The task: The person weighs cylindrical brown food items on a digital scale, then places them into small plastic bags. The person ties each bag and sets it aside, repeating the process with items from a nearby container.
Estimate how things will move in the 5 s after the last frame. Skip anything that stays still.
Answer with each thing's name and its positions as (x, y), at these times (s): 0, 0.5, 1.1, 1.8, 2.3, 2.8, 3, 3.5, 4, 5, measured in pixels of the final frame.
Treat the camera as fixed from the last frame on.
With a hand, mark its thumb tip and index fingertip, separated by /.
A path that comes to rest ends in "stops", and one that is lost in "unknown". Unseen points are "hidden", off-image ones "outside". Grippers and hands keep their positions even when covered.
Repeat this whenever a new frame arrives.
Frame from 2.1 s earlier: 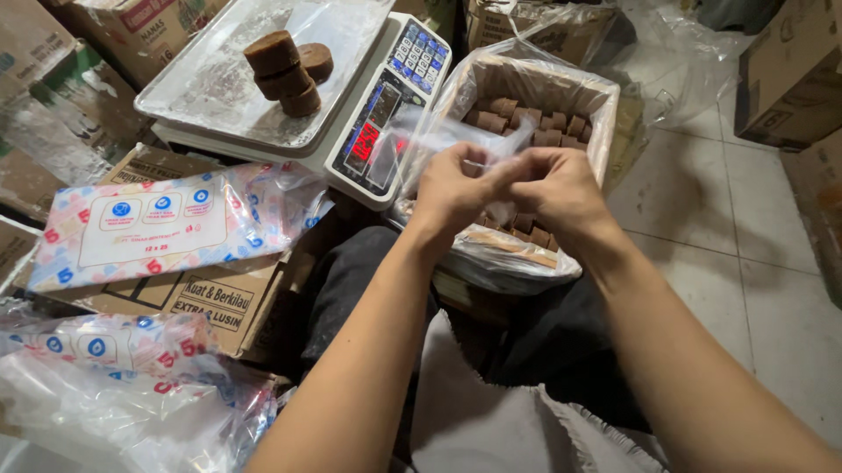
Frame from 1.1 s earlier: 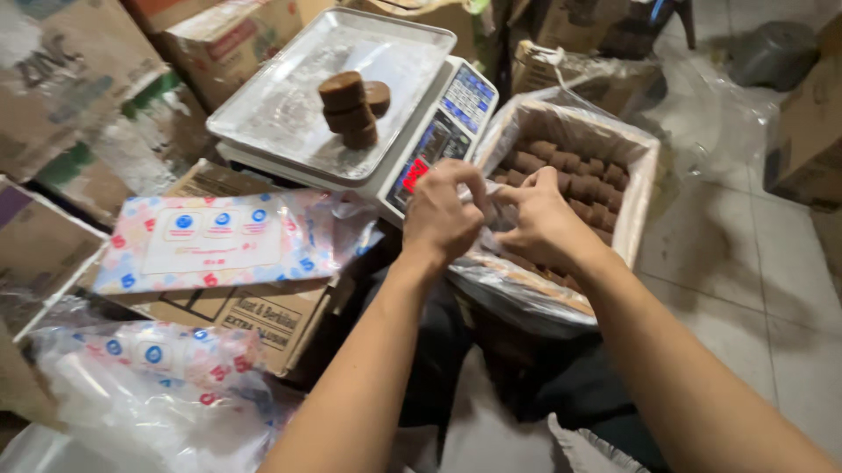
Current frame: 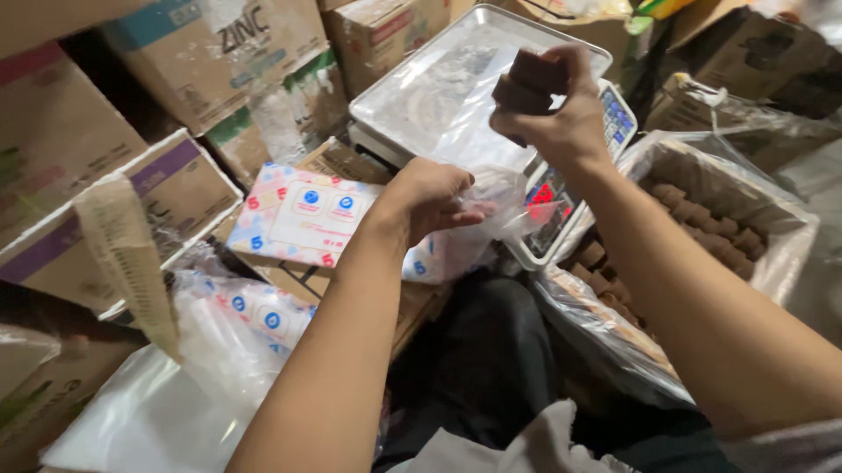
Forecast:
small clear plastic bag: (503, 204) (621, 253) (712, 295) (675, 267) (586, 260) (593, 264) (603, 270) (681, 298) (727, 300) (747, 304)
stack of brown sugar cylinders: (529, 85) (681, 140) (792, 195) (649, 289) hidden hidden hidden hidden (707, 317) (707, 325)
single brown sugar cylinder: (526, 121) (526, 121) (526, 121) (526, 121) (516, 113) (543, 126) (594, 192) hidden hidden hidden
left hand: (471, 181)/(475, 186) (636, 197)/(662, 186) (743, 250)/(781, 213) (661, 241)/(675, 197) (552, 246)/(566, 218) (551, 261)/(571, 218) (572, 257)/(591, 213) (720, 266)/(733, 218) (769, 252)/(783, 218) (740, 230)/(726, 216)
right hand: (494, 116)/(539, 57) (647, 175)/(713, 116) (799, 242)/(830, 217) (702, 183)/(699, 161) (504, 124)/(520, 93) (531, 135)/(557, 106) (607, 208)/(613, 192) (733, 265)/(740, 244) (810, 240)/(779, 248) outside/(840, 256)

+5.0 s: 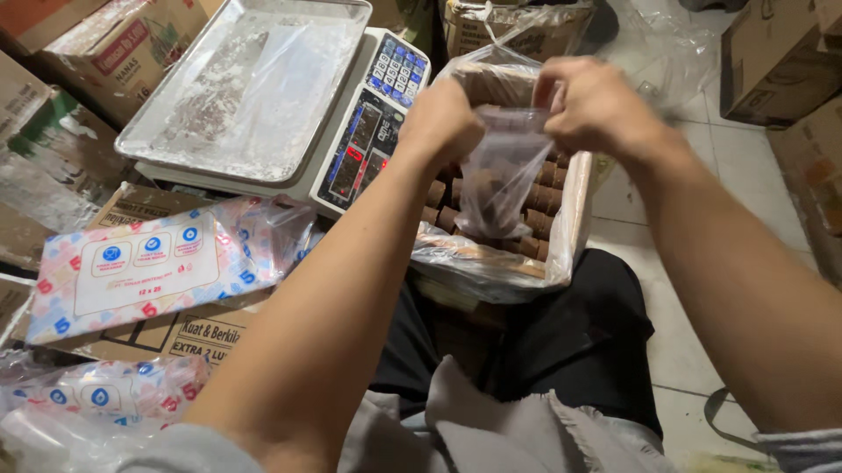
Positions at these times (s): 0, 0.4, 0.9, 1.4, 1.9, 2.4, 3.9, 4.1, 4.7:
small clear plastic bag: (500, 177) (501, 171) (503, 162) (526, 131) (480, 172) (485, 201) (492, 125) (474, 136) (501, 178)
left hand: (471, 115)/(461, 107) (484, 115)/(477, 118) (503, 182)/(494, 134) (521, 157)/(521, 136) (494, 168)/(497, 154) (507, 163)/(505, 168) (494, 89)/(501, 84) (496, 94)/(510, 86) (504, 173)/(503, 166)
right hand: (555, 122)/(537, 107) (533, 161)/(538, 107) (496, 140)/(482, 119) (528, 111)/(508, 141) (496, 149)/(481, 183) (537, 160)/(525, 92) (503, 81)/(502, 104) (522, 76)/(511, 108) (505, 165)/(494, 157)

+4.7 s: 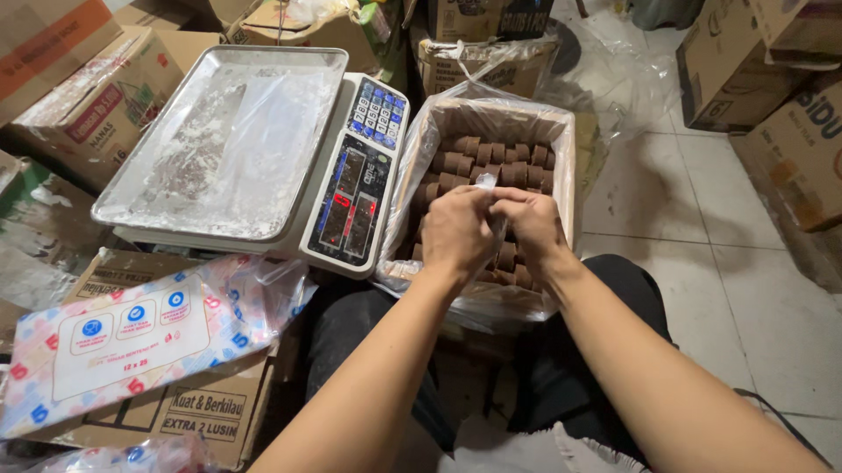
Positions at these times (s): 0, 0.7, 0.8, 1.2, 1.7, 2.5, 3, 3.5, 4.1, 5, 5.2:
small clear plastic bag: (492, 217) (470, 246) (467, 247) (471, 247) (467, 247) (446, 261) (465, 231) (548, 152) (634, 172) hidden hidden
left hand: (495, 213)/(493, 206) (469, 211)/(454, 200) (461, 207)/(435, 193) (461, 217)/(436, 201) (467, 208)/(462, 209) (458, 204)/(457, 200) (460, 206)/(464, 202) (551, 149)/(554, 129) (629, 158)/(624, 139) (579, 173)/(562, 153) (565, 184)/(557, 173)
right hand: (494, 203)/(482, 196) (478, 222)/(481, 217) (471, 224)/(476, 218) (475, 215)/(461, 217) (475, 222)/(477, 206) (450, 220)/(460, 214) (460, 188)/(464, 202) (571, 69)/(557, 117) (657, 130)/(650, 150) (624, 136)/(617, 139) (591, 148)/(586, 147)

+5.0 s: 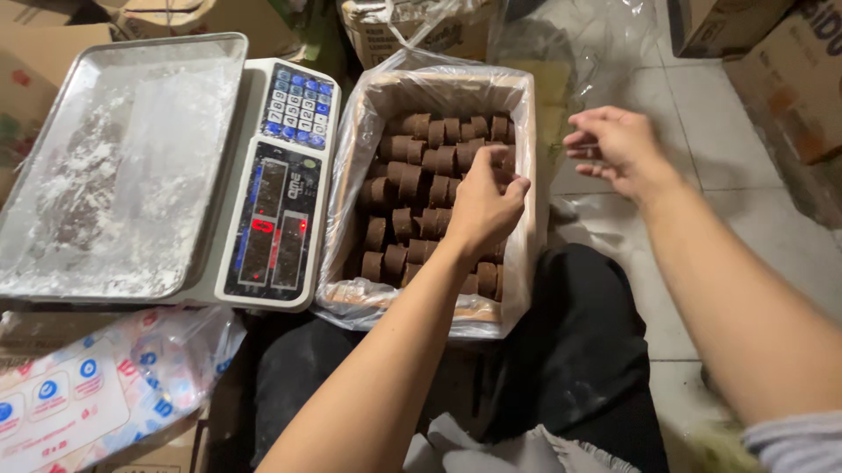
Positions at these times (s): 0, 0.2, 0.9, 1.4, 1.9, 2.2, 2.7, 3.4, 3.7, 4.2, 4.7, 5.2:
stack of dark brown sugar cylinders: hidden hidden hidden hidden hidden hidden hidden (169, 166) (139, 196) (141, 169) (179, 179) (176, 180)
left hand: (524, 178)/(505, 152) (508, 196)/(500, 179) (303, 315)/(304, 302) (324, 286)/(321, 271) (362, 276)/(361, 269) (369, 276)/(364, 273) (373, 280)/(372, 275) (371, 282)/(372, 276) stops
right hand: (580, 119)/(572, 122) (538, 143)/(534, 141) (396, 247)/(409, 217) (350, 221)/(379, 172) (341, 208)/(359, 179) (347, 213)/(368, 184) (366, 208)/(382, 189) (94, 147)/(111, 145) (57, 201)/(55, 185) (54, 152)/(53, 129) (116, 155)/(125, 147) (364, 221)/(363, 199)

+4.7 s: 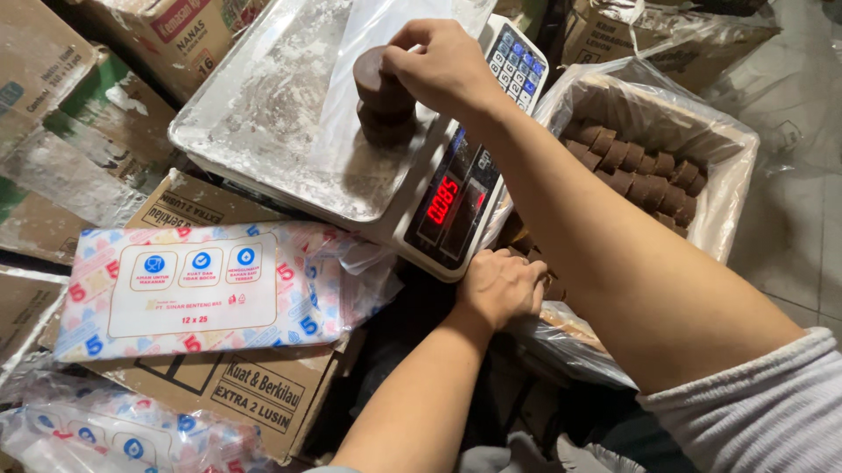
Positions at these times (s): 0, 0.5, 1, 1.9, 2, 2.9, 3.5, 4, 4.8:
pair of brown sugar cylinders: hidden hidden hidden (450, 37) (416, 26) (409, 40) stops
left hand: (538, 281)/(537, 277) (540, 287)/(534, 283) (539, 289)/(526, 290) (539, 284)/(534, 276) (537, 285)/(534, 283) (542, 293)/(533, 286) (535, 263)/(532, 250) (533, 252)/(537, 244) (544, 195)/(531, 188)
right hand: (387, 61)/(388, 54) (548, 218)/(546, 193) (509, 246)/(545, 213) (458, 21)/(474, 6) (428, 4)/(442, 7) (578, 147)/(574, 140) (552, 282)/(567, 253) (549, 292)/(570, 270) (540, 288)/(569, 277)

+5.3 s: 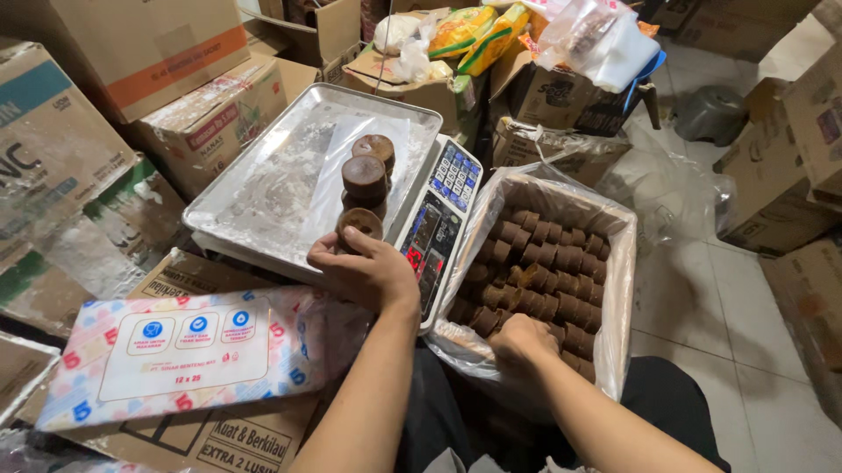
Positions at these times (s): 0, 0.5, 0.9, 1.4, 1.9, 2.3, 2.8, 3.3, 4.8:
single brown sugar cylinder: (358, 229) (321, 213) (303, 206) (304, 227) (394, 241) (510, 291) (511, 305) hidden hidden
dark brown sugar cylinder: (363, 175) (363, 175) (363, 175) (347, 179) (432, 192) (545, 289) (547, 313) hidden hidden
left hand: (348, 225)/(334, 238) (309, 210)/(296, 216) (287, 206)/(279, 214) (280, 232)/(278, 237) (372, 238)/(366, 242) (499, 284)/(485, 287) (507, 300)/(487, 303) (487, 258)/(470, 247) (370, 198)/(321, 199)
right hand: (499, 350)/(515, 343) (498, 350)/(508, 337) (496, 342)/(513, 333) (337, 200)/(345, 148) (413, 208)/(445, 173) (529, 294)/(548, 282) (536, 319)/(562, 307) (497, 273)/(511, 260) (529, 294)/(536, 285)

